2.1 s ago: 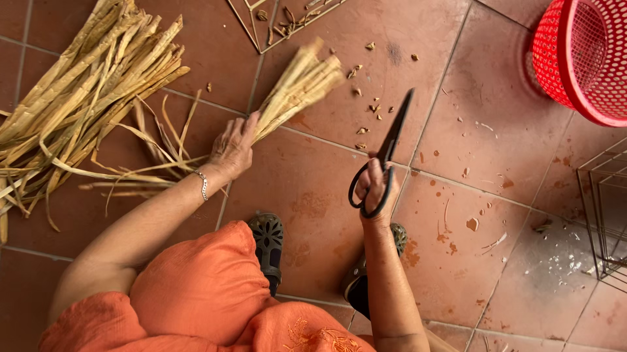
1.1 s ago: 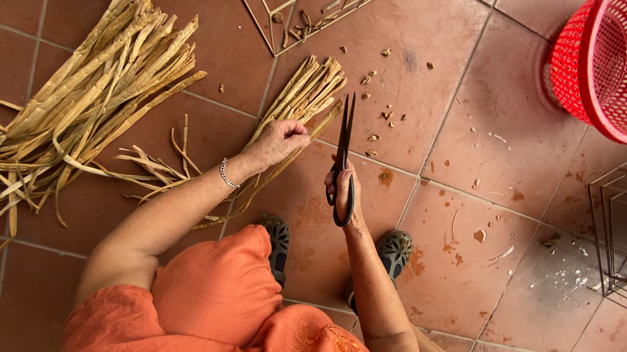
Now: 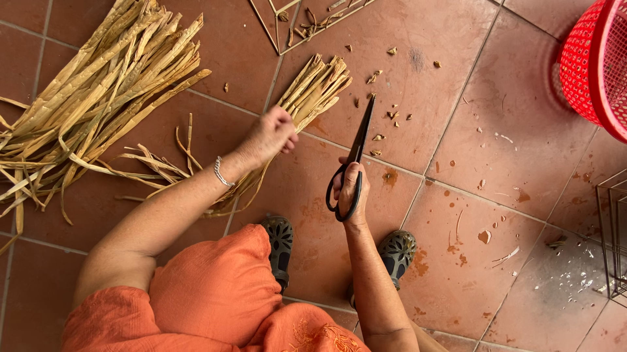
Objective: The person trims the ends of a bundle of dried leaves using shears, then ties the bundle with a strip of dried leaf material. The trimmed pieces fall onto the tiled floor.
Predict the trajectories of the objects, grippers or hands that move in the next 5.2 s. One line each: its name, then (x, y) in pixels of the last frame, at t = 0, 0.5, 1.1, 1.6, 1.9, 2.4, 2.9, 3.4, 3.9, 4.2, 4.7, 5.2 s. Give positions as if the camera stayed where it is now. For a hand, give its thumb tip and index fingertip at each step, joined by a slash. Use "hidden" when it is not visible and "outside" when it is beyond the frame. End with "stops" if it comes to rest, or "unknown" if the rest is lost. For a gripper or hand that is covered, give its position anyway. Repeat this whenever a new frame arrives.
black shears: (354, 161) (340, 170) (348, 158) (345, 155) (345, 159) (343, 170) (336, 166) (342, 168) (338, 173) (338, 171) (337, 171) (334, 166)
left hand: (290, 127)/(289, 126) (307, 109)/(301, 109) (316, 117)/(312, 122) (318, 138)/(314, 137) (310, 136)/(306, 136) (304, 133)/(298, 124) (313, 142)/(308, 139) (312, 133)/(302, 136) (307, 128)/(301, 120) (301, 122)/(295, 118) (311, 122)/(306, 116) (310, 130)/(304, 124)
right hand: (355, 165)/(340, 162) (338, 172)/(329, 170) (351, 164)/(342, 154) (345, 160)/(337, 153) (348, 161)/(333, 163) (346, 170)/(332, 172) (336, 170)/(328, 164) (344, 170)/(329, 172) (340, 173)/(326, 176) (338, 171)/(328, 172) (339, 172)/(327, 170) (335, 172)/(327, 164)

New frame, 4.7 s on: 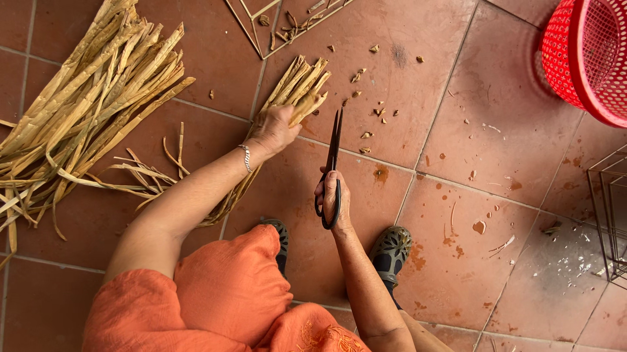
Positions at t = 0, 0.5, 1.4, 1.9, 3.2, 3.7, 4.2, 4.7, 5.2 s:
black shears: (331, 170) (328, 166) (341, 161) (337, 159) (330, 172) (325, 172) (330, 165) stops
small bundle of dried leaves: (267, 135) (268, 136) (269, 143) (268, 143) (270, 138) (262, 133) (273, 154) stops
left hand: (302, 123)/(297, 118) (302, 131)/(295, 125) (298, 145)/(295, 138) (295, 138)/(289, 131) (303, 121)/(298, 123) (296, 113)/(289, 101) (308, 134)/(303, 126) (308, 143)/(305, 140) (305, 133)/(301, 136)
right hand: (333, 171)/(321, 170) (330, 171)/(321, 164) (345, 162)/(331, 159) (336, 161)/(328, 158) (331, 173)/(318, 173) (325, 174)/(314, 174) (335, 171)/(325, 154) (336, 166)/(326, 153) (334, 166)/(321, 167)

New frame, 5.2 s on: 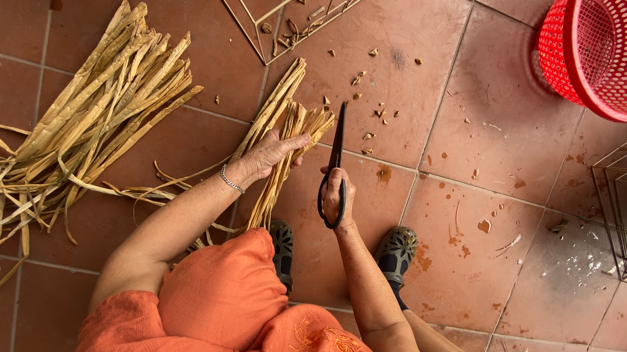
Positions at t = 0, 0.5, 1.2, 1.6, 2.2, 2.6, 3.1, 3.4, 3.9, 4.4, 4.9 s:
small bundle of dried leaves: (279, 159) (279, 159) (279, 163) (279, 163) (253, 147) (265, 161) (274, 164) (274, 165) (255, 152) (263, 166) (249, 155)
left hand: (307, 137)/(304, 140) (309, 142)/(302, 140) (307, 153)/(304, 150) (307, 152)/(304, 152) (280, 101)/(270, 100) (297, 143)/(292, 140) (309, 148)/(308, 142) (307, 149)/(302, 147) (286, 119)/(276, 117) (293, 145)/(292, 138) (280, 109)/(274, 112)
right hand: (337, 169)/(324, 171) (331, 172)/(325, 162) (329, 172)/(323, 163) (336, 169)/(322, 171) (331, 175)/(320, 176) (338, 161)/(328, 151) (329, 164)/(323, 162) (333, 164)/(316, 169) (336, 171)/(322, 174) (329, 162)/(330, 154) (326, 171)/(329, 170)

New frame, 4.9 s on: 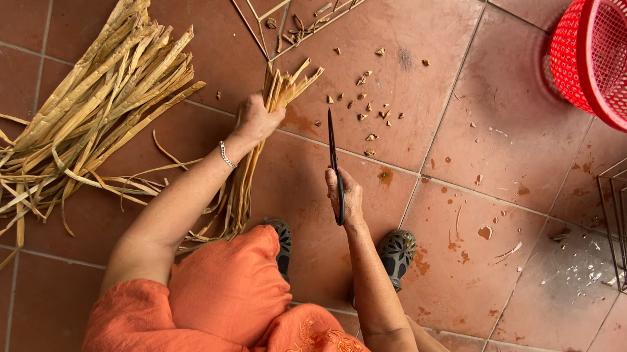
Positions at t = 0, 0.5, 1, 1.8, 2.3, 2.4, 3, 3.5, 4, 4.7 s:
black shears: (335, 168) (337, 160) (337, 149) (338, 153) (334, 155) stops
small bundle of dried leaves: (250, 152) (255, 153) (266, 160) (265, 161) (273, 154) (277, 149) (270, 128) (292, 90) (316, 53) (323, 72)
left hand: (283, 106)/(277, 109) (289, 112)/(281, 113) (297, 134)/(296, 127) (298, 140)/(298, 133) (303, 134)/(304, 122) (307, 134)/(308, 124) (293, 96)/(299, 86) (322, 80)/(337, 69) outside (376, 32)/(369, 20)
right hand: (327, 170)/(331, 169) (341, 165)/(330, 158) (341, 151)/(329, 147) (341, 150)/(328, 152) (335, 165)/(344, 140) (337, 156)/(349, 137) (303, 72)/(299, 74) outside (330, 44)/(327, 42) outside

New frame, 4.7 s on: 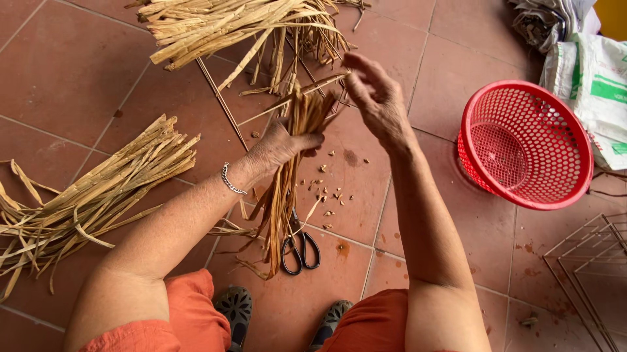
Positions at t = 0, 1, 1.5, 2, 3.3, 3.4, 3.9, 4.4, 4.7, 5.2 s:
small bundle of dried leaves: (289, 166) (239, 85) hidden hidden hidden hidden hidden hidden hidden hidden
large bundle of dried leaves: (98, 191) (98, 191) (98, 191) (98, 191) (113, 190) (109, 195) (127, 211) (124, 213) (123, 217) (111, 199)
right hand: (344, 78)/(339, 57) (283, 140)/(281, 119) (265, 159)/(261, 125) (327, 167)/(328, 148) (267, 232)/(269, 221) (250, 221)/(255, 213) (305, 205)/(310, 200) (270, 191)/(280, 179) (263, 191)/(269, 181) (264, 215)/(269, 204)

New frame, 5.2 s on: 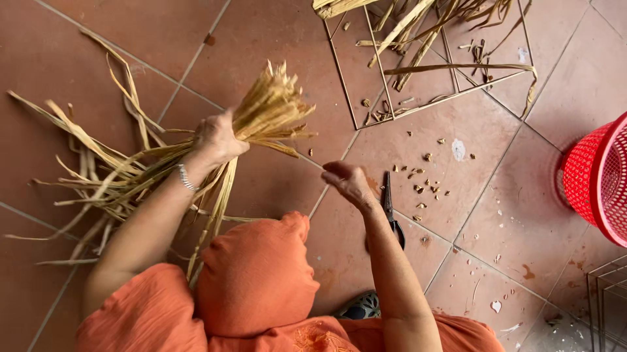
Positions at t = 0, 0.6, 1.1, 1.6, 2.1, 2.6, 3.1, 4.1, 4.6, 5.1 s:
large bundle of dried leaves: (201, 152) (548, 222) (563, 252) (422, 138) (422, 158) (399, 155) (341, 133) (473, 199) (422, 152) (411, 199)
single dried leaf strip: hidden hidden hidden hidden (511, 101) (540, 115) (589, 136) (323, 223) (383, 48) (408, 55)
left hand: (251, 140)/(243, 114) (403, 148)/(429, 102) (427, 173)/(456, 111) (378, 89)/(416, 44) (357, 102)/(412, 53) (349, 108)/(349, 74) (304, 98)/(322, 61) (374, 134)/(377, 120) (340, 102)/(338, 79) (341, 117)/(339, 112)
right hand: (322, 174)/(324, 160) (439, 108)/(432, 76) (460, 119)/(458, 91) (520, 118)/(581, 80) (550, 102)/(549, 108) outside outside (389, 124)/(381, 118) (361, 132)/(364, 126) (373, 107)/(373, 104)

